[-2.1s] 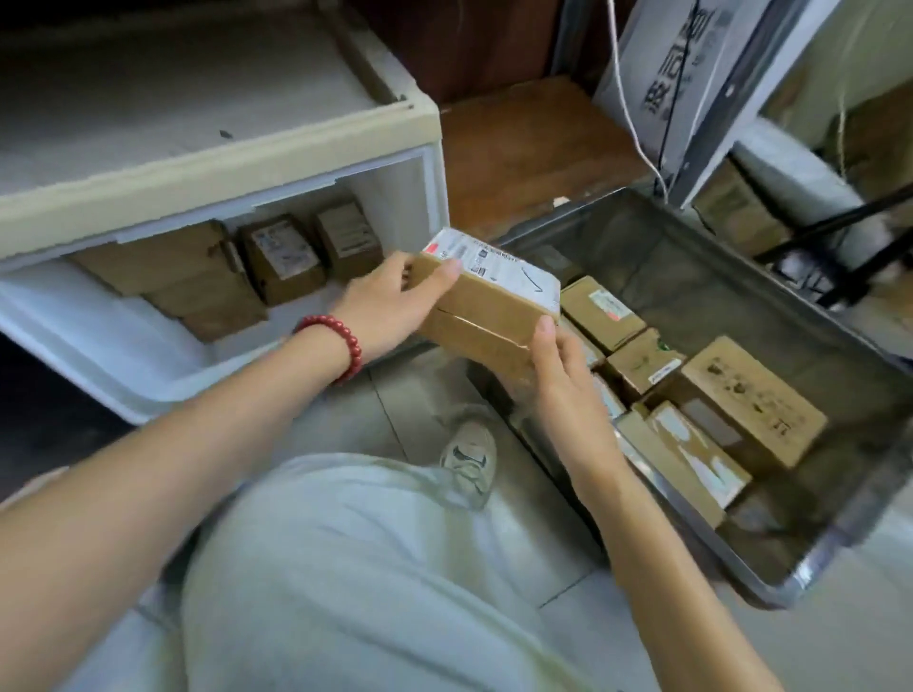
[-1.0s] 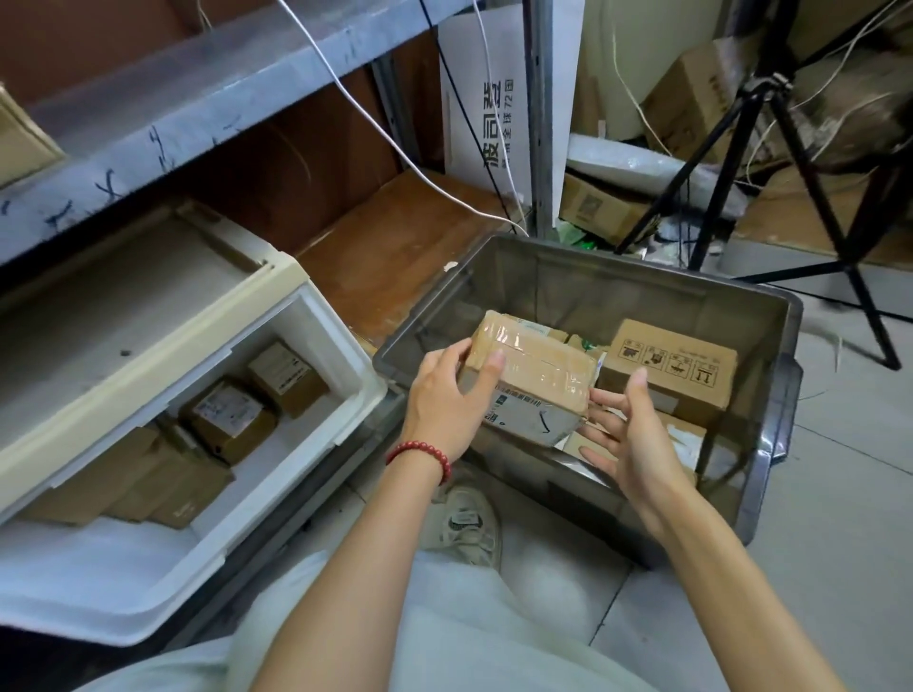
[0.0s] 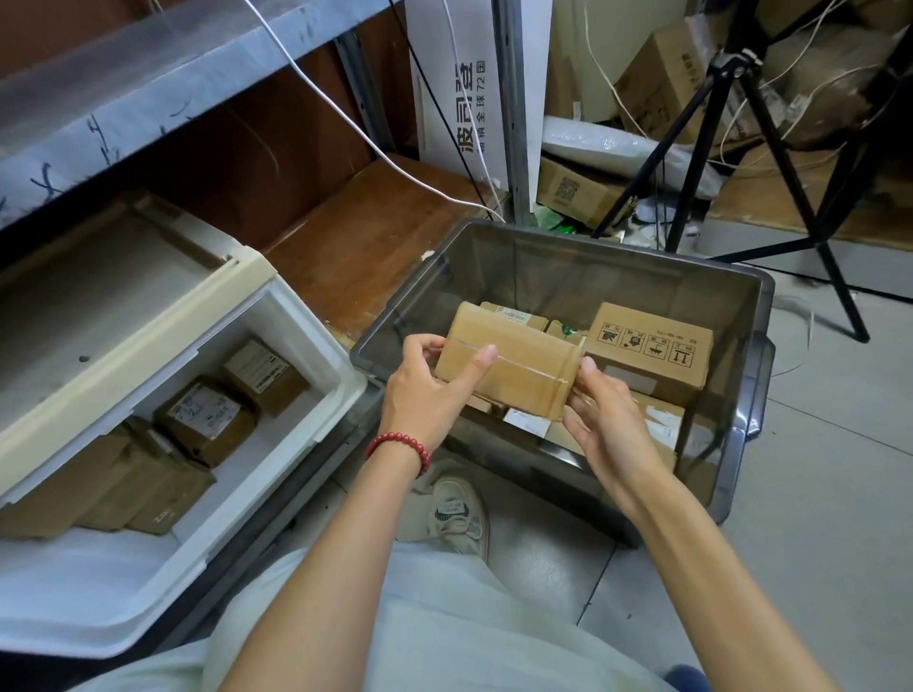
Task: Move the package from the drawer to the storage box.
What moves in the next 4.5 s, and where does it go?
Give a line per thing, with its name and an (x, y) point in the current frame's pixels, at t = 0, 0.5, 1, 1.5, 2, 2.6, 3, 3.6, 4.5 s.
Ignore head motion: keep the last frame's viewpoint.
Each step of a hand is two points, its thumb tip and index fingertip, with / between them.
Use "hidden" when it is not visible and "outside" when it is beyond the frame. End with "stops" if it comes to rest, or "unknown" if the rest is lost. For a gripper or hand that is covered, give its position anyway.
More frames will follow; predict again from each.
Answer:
cardboard box with check-marked label: (509, 361) (547, 373) (599, 412) (615, 450) (618, 446) hidden hidden hidden hidden
left hand: (492, 346)/(448, 339) (523, 370)/(494, 338) (587, 409)/(563, 369) (595, 425)/(583, 401) (507, 401)/(487, 360) (253, 447)/(213, 415) (197, 469)/(156, 434) (255, 420)/(222, 395) (252, 395)/(237, 390)
right hand: (578, 362)/(567, 366) (594, 381)/(615, 358) (612, 411)/(626, 384) (612, 435)/(621, 417) (584, 416)/(590, 368) (356, 418)/(355, 368) (259, 423)/(253, 382) (258, 398)/(262, 366) (254, 395)/(270, 384)

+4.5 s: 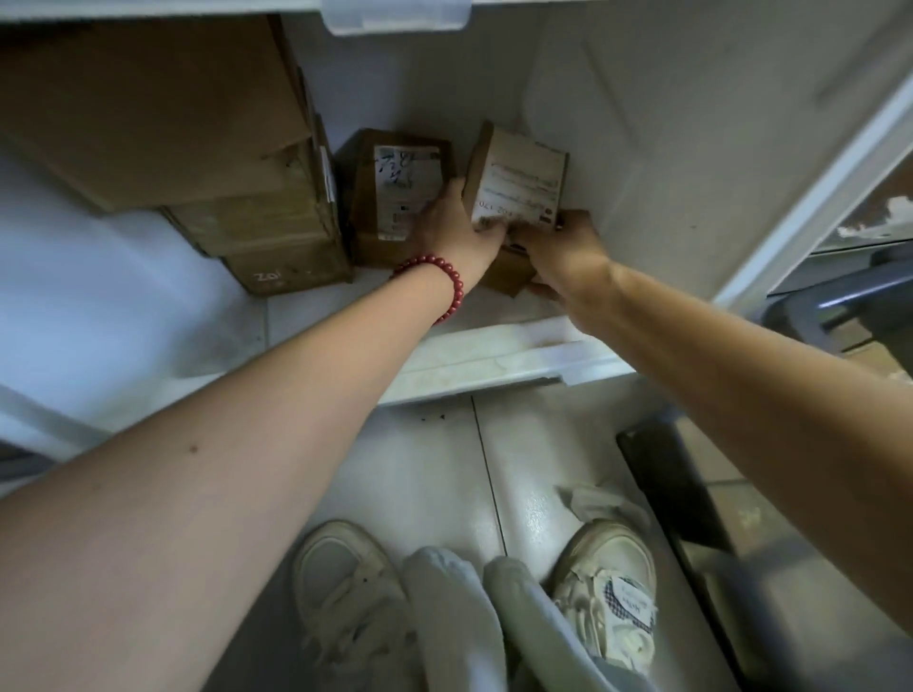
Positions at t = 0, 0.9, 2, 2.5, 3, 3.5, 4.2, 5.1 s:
cardboard box with large printed label: (514, 203) (832, 410) outside outside outside hidden hidden outside
left hand: (501, 215)/(480, 188) outside/(692, 332) unknown
right hand: (506, 217)/(525, 219) outside unknown

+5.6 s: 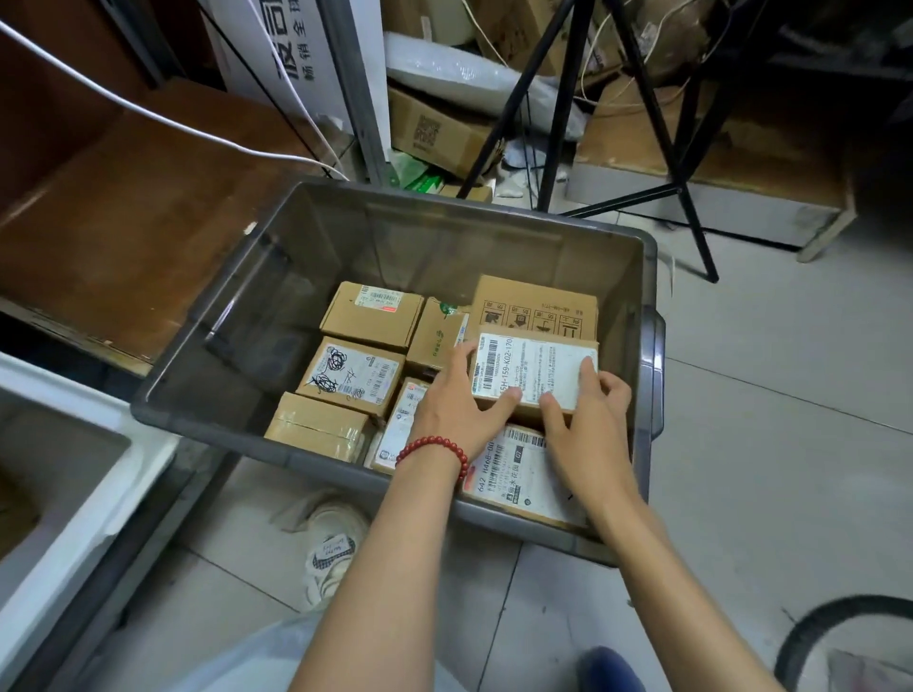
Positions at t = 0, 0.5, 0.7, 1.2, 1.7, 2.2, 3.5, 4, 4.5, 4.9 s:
crumpled cardboard box with scribbled label: outside outside outside outside outside outside outside outside outside (86, 587)
left hand: (514, 389)/(477, 338) (515, 402)/(502, 350) (514, 403)/(492, 353) (343, 459)/(314, 410) outside outside outside outside outside (12, 651)/outside
right hand: (548, 391)/(586, 350) (538, 408)/(567, 368) (533, 407)/(561, 365) (397, 454)/(403, 376) (64, 610)/(49, 521) outside outside/(24, 500) outside outside (49, 672)/(147, 528)

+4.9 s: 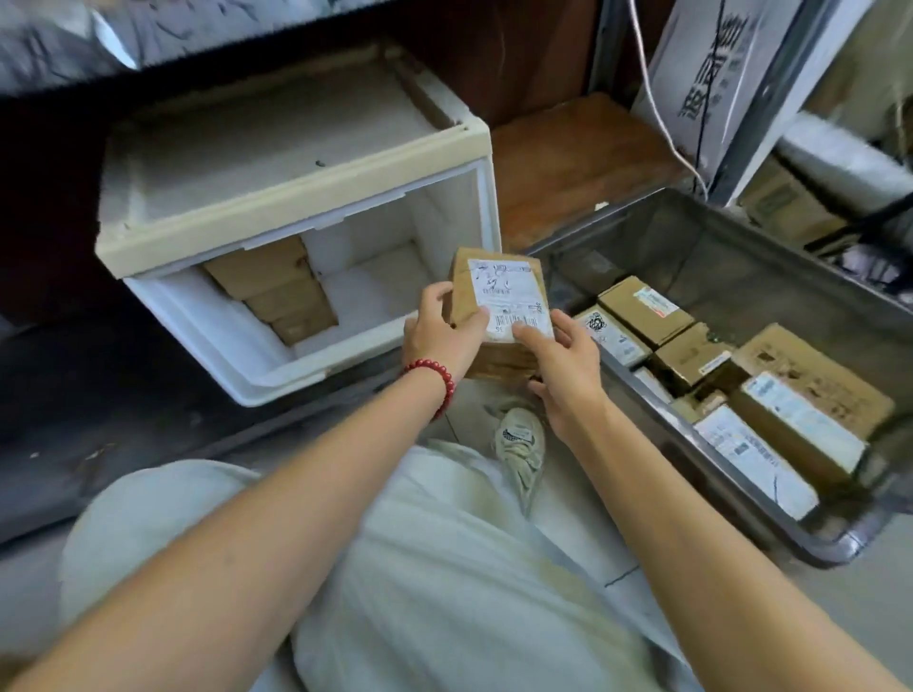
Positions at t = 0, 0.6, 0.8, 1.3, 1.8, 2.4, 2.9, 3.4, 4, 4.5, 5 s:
crumpled cardboard box with scribbled label: (501, 310) (545, 342) (558, 339) (572, 318) (567, 311) (570, 303) (590, 297) (639, 311) (861, 338) (903, 361) (868, 378)
left hand: (483, 307)/(457, 284) (514, 305)/(493, 296) (535, 273)/(501, 284) (528, 282)/(516, 261) (527, 293)/(519, 274) (526, 267)/(511, 288) (553, 314)/(533, 269) (605, 293)/(591, 245) (829, 318)/(830, 250) (885, 338)/(881, 296) (856, 371)/(855, 330)
right hand: (510, 317)/(534, 304) (611, 320)/(618, 322) (628, 334)/(627, 325) (647, 333)/(649, 329) (632, 328)/(665, 315) (644, 314)/(644, 295) (639, 320)/(624, 305) (691, 332)/(702, 323) (865, 372)/outside outside (892, 392)/outside

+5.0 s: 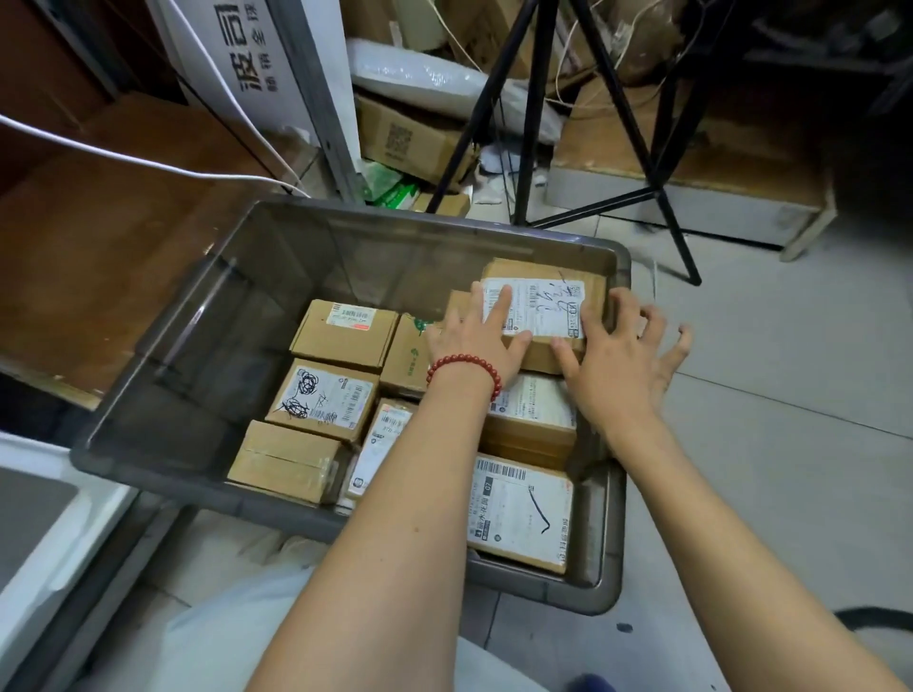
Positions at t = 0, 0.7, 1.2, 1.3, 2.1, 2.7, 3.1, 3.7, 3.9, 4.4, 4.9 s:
crumpled cardboard box with scribbled label: (542, 311) (525, 320) stops
left hand: (527, 328)/(505, 281) (255, 449)/(205, 391) outside outside outside outside outside outside outside outside outside
right hand: (560, 334)/(591, 298) (340, 428)/(345, 358) outside outside outside outside outside outside outside (79, 675)/(120, 591) (107, 657)/(128, 629)

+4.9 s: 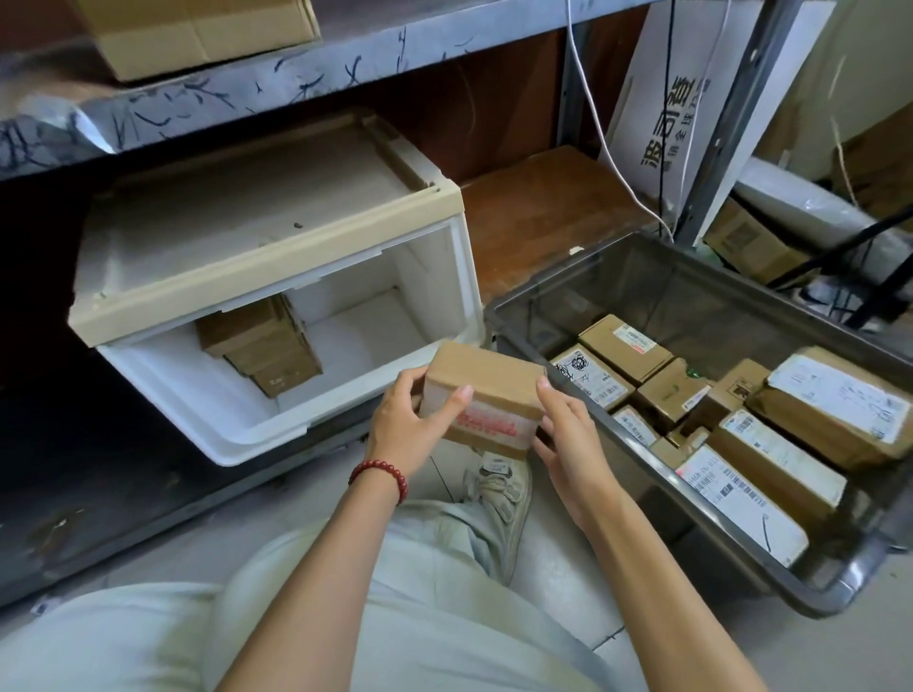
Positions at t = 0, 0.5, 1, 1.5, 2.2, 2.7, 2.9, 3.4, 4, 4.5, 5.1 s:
cardboard box with red-printed white tape: (484, 398) (499, 394) (537, 364) (634, 312) (637, 337) (627, 325) (627, 325) (627, 325) (627, 325) (627, 325) hidden
left hand: (475, 389)/(447, 374) (483, 380)/(442, 366) (530, 358)/(490, 322) (630, 300)/(598, 265) (625, 347)/(614, 338) (622, 357)/(612, 322) (618, 350)/(606, 318) (474, 306)/(456, 284) (299, 384)/(265, 345) (279, 364)/(237, 317) (268, 338)/(242, 325)
right hand: (537, 383)/(527, 386) (554, 378)/(537, 386) (570, 384)/(594, 356) (649, 334)/(699, 315) (652, 350)/(660, 348) (627, 356)/(646, 334) (631, 351)/(647, 323) (539, 299)/(542, 272) (381, 346)/(378, 319) (315, 341)/(306, 307) (291, 333)/(296, 320)

